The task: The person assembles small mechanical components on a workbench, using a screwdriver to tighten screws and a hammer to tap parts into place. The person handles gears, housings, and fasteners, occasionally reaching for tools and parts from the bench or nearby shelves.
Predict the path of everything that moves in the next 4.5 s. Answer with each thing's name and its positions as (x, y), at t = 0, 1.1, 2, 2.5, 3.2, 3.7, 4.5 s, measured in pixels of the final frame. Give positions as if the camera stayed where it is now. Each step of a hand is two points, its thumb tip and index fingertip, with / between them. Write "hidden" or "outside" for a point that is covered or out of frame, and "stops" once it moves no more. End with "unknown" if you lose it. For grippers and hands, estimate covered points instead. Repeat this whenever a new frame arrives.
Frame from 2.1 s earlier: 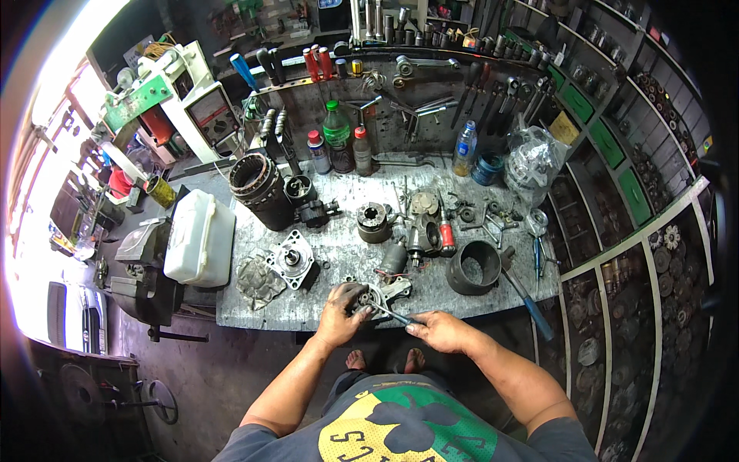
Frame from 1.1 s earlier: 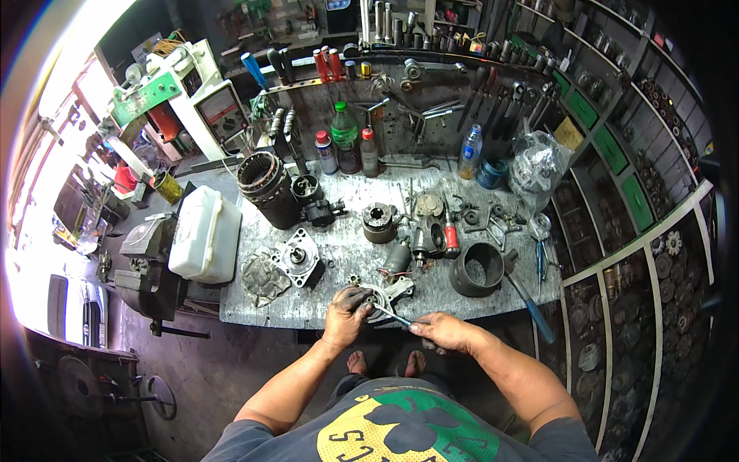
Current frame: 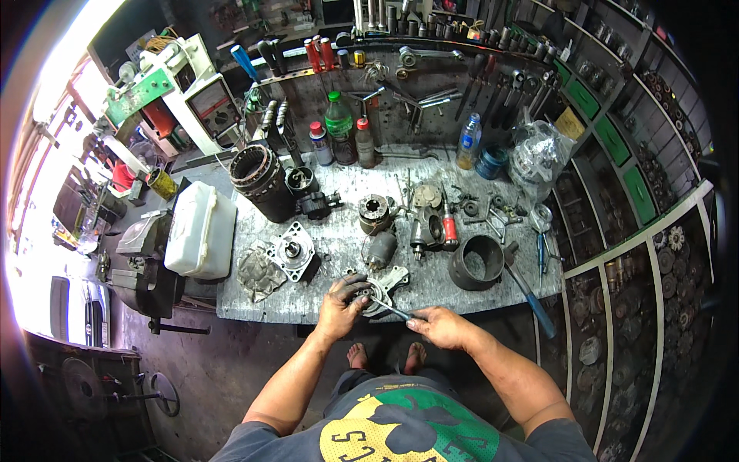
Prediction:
blue-handled screwdriver: (400, 313) (403, 312) (402, 312) (399, 311) (357, 257) (466, 196) (475, 229)
left hand: (366, 299)/(367, 286) (366, 300)/(371, 286) (364, 300)/(368, 287) (366, 297)/(368, 285) (365, 296)/(363, 286) (365, 295)/(365, 285) (356, 300)/(354, 293)
right hand: (407, 323)/(408, 319) (411, 325)/(414, 309) (406, 323)/(407, 314) (409, 326)/(414, 306) (346, 268)/(358, 262) (451, 208)/(457, 204) (497, 187)/(503, 183)

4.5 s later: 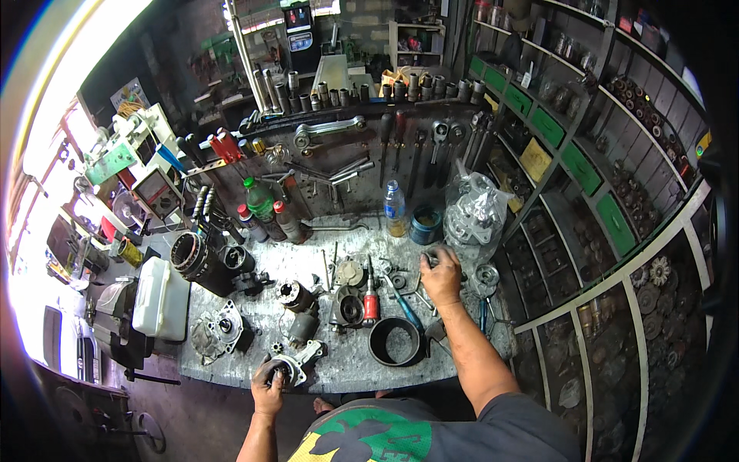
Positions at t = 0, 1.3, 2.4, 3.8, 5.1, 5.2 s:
dark toothed drive gear: (433, 259) hidden hidden (289, 369) stops
left hand: (281, 372)/(281, 365) (302, 376)/(298, 362) (293, 375)/(283, 363) (291, 376)/(281, 363) (292, 379)/(281, 357) (292, 380)/(284, 362)
right hand: (425, 257)/(432, 251) (292, 141)/(295, 140) (288, 377)/(287, 369) (303, 364)/(298, 363) (302, 380)/(307, 361) (294, 381)/(299, 363)

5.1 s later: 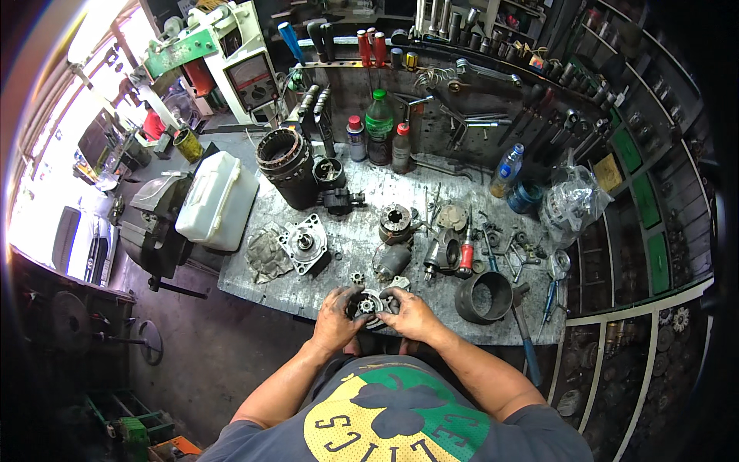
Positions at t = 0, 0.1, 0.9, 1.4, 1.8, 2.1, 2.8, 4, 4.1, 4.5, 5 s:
left hand: (366, 316)/(362, 289) (366, 316)/(363, 296) (371, 318)/(365, 297) (368, 315)/(366, 296) (370, 317)/(370, 298) (374, 315)/(370, 298) (386, 307)/(384, 295) (329, 308)/(333, 304) (337, 309)/(340, 306) (350, 310)/(346, 307) (310, 289)/(334, 289)
right hand: (379, 319)/(385, 299) (373, 319)/(379, 299) (371, 291)/(375, 294) (361, 313)/(376, 305) (364, 319)/(381, 309) (364, 293)/(383, 290) (393, 292)/(383, 295) (370, 316)/(371, 296) (369, 316)/(371, 294) (371, 318)/(371, 296) (328, 322)/(313, 300)

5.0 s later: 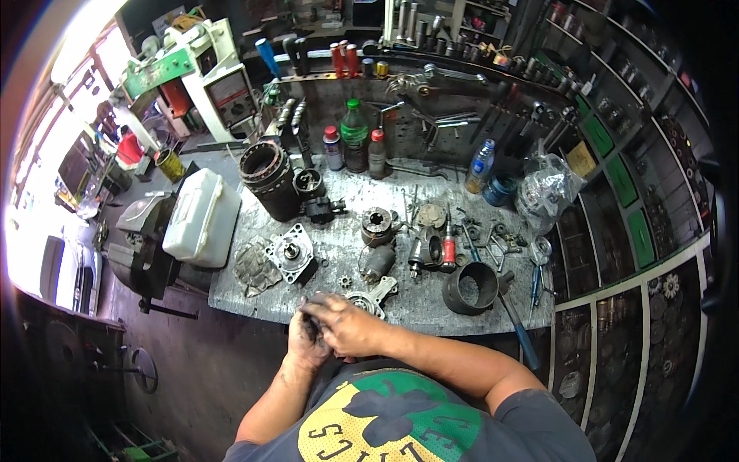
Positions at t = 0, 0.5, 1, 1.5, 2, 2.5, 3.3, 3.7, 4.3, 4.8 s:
silver starter housing with mounting arm: (368, 301) (360, 304) (347, 299) (350, 306) (358, 306) (374, 329) (548, 354) (604, 302) (597, 249) (601, 253)
dark toothed drive gear: hidden hidden hidden hidden hidden hidden (540, 328) (609, 291) (600, 250) (602, 262)
small dark coil spring: (309, 325) (304, 331) hidden hidden hidden hidden hidden (538, 299) hidden hidden
left hand: (300, 297)/(324, 295) (291, 309)/(299, 320) (315, 301)/(331, 313) (323, 302)/(332, 306) (324, 296)/(328, 313) (323, 296)/(330, 320) (505, 313)/(488, 319) (550, 306)/(543, 306) (533, 310)/(530, 307) (529, 311)/(528, 308)
right hand: (322, 327)/(305, 306) (350, 321)/(346, 297) (342, 318)/(355, 290) (341, 323)/(358, 285) (345, 315)/(356, 293) (357, 294)/(352, 309) (554, 331)/(537, 315) (614, 298)/(603, 285) (602, 255)/(596, 243) (603, 260)/(587, 268)

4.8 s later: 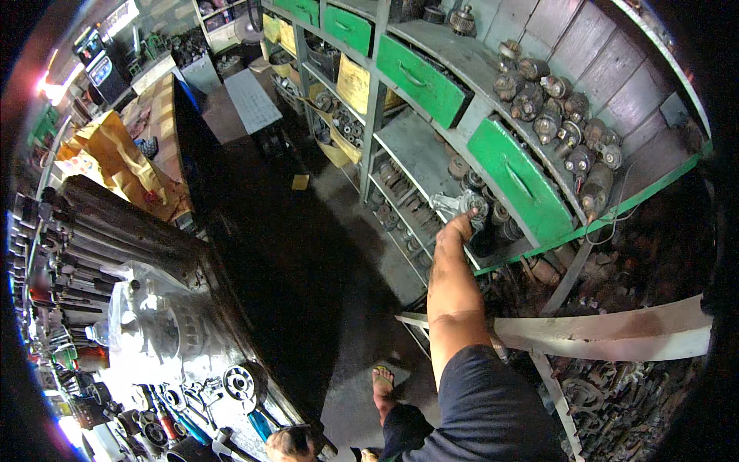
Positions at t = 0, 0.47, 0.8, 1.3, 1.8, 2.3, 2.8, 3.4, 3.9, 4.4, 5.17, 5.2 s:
square-flanged starter housing with shaft: (128, 448) (128, 448) (128, 448) (128, 448) (128, 448) (128, 448) (128, 448) (132, 439) (129, 450) outside stops
small dark coil spring: hidden hidden (304, 422) outside outside outside outside outside outside outside stops
left hand: (306, 431)/(303, 428) (308, 431)/(299, 428) (316, 423)/(301, 421) outside outside outside/(203, 459) (199, 454)/(195, 443) (136, 444)/(127, 435) (128, 451)/(124, 447) outside outside outside
right hand: (475, 206)/(456, 228) (472, 208)/(457, 214) (395, 301)/(390, 306) outside/(342, 460) outside outside outside/(184, 457) outside outside outside stops

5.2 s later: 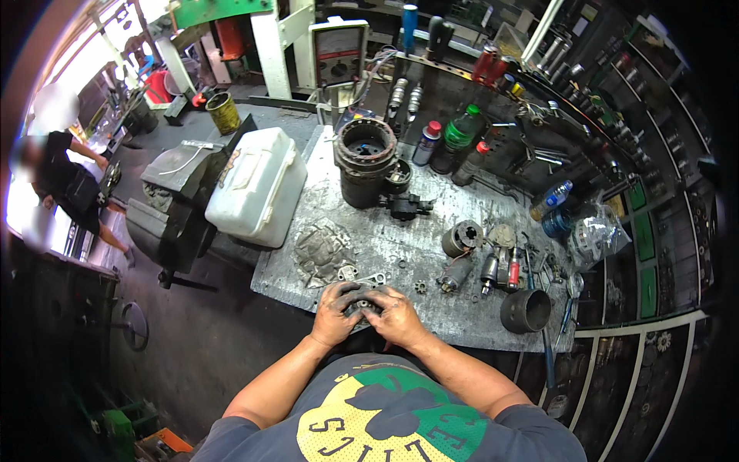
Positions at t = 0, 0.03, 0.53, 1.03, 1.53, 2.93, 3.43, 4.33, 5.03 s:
square-flanged starter housing with shaft: (363, 299) (363, 299) (358, 301) (362, 297) (355, 300) (348, 296) (360, 293) stops
small steel pinion gear: (420, 286) (420, 286) (414, 289) (407, 291) (363, 299) (353, 299) (367, 296) stops
blue-handled hammer: (548, 346) (548, 346) (548, 346) (548, 346) (548, 346) (548, 346) (548, 346) (548, 346) (540, 325)
left hand: (363, 311)/(363, 293) (363, 311)/(363, 293) (353, 311)/(350, 298) (369, 324)/(362, 284) (357, 311)/(346, 285) (346, 303)/(327, 287) (359, 302)/(340, 276) (362, 303)/(356, 285) (375, 302)/(333, 289)
right hand: (366, 310)/(362, 294) (366, 310)/(362, 294) (397, 300)/(398, 278) (396, 298)/(398, 278) (369, 307)/(362, 285) (378, 306)/(390, 280) (399, 288)/(396, 268) (503, 323)/(506, 320) (535, 323)/(543, 314)

